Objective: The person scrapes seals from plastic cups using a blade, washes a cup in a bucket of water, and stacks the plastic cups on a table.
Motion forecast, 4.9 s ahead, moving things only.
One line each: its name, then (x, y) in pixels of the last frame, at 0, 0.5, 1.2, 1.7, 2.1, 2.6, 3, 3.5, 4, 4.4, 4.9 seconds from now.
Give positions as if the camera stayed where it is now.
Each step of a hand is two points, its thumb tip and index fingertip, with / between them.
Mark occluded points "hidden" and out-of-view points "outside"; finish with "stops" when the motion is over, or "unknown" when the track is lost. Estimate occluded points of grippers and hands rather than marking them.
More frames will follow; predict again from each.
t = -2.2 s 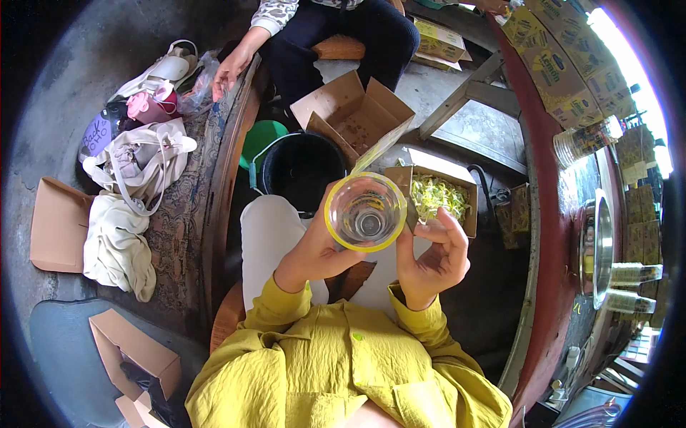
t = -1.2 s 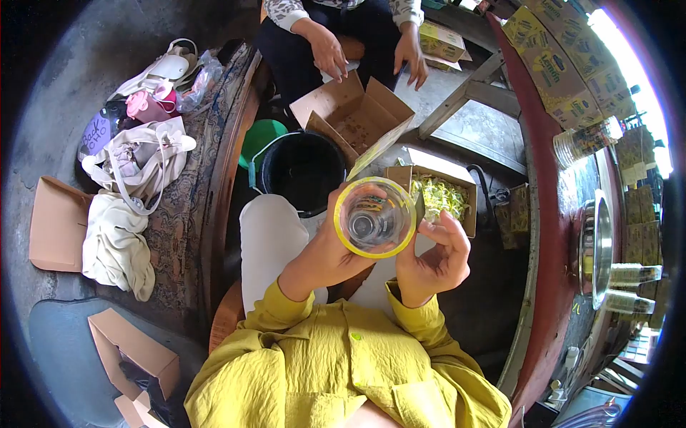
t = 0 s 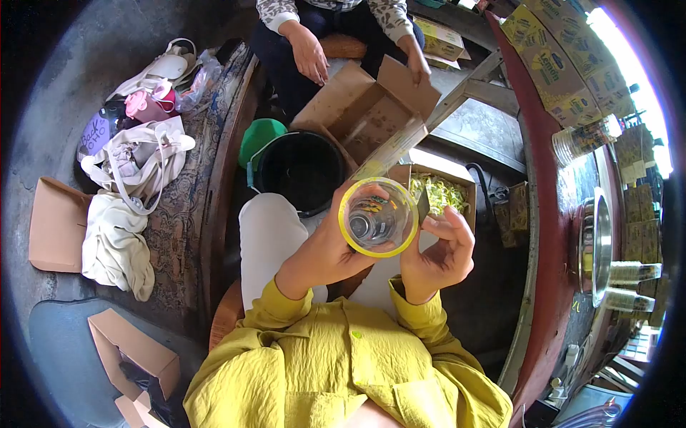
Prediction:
clear printed plastic cup with yellow rim: (376, 218) (375, 222) (372, 219) (378, 229) (370, 217) (326, 187) (324, 182) (363, 183) (351, 192) (332, 182) (278, 188)
small flat metal blade: (423, 205) (421, 210) (420, 213) (419, 208) (433, 212) (467, 160) (460, 175) (456, 172) (436, 189) (438, 194) (442, 195)
left hand: (390, 253)/(376, 185) (389, 254)/(382, 191) (387, 256)/(380, 191) (389, 263)/(391, 204) (383, 253)/(380, 189) (348, 215)/(328, 160) (343, 209)/(323, 155) (379, 207)/(362, 155) (369, 210)/(349, 162) (353, 201)/(328, 158) (272, 173)/(262, 174)
right hand: (409, 218)/(449, 206) (412, 220)/(446, 210) (409, 226)/(444, 214) (410, 222)/(444, 209) (417, 221)/(458, 213) (464, 173)/(475, 163) (461, 178)/(464, 165) (457, 173)/(465, 170) (438, 189)/(441, 183) (440, 191)/(445, 187) (445, 192)/(448, 188)

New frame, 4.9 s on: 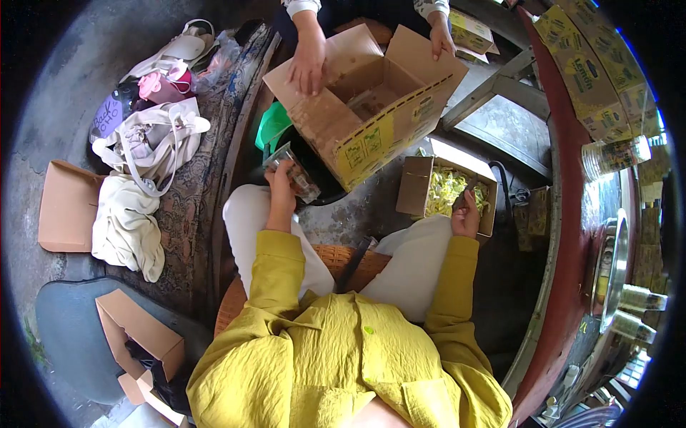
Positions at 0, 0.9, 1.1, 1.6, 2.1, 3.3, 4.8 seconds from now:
clear printed plastic cup with yellow rim: (294, 175) (297, 178) (284, 154) (341, 127) (622, 105) (625, 150) (628, 152)
left hand: (288, 160)/(278, 160) (301, 168)/(302, 171) (295, 160)/(289, 160) (331, 151)/(316, 132) (623, 107)/(605, 51) (613, 180)/(611, 120) outside

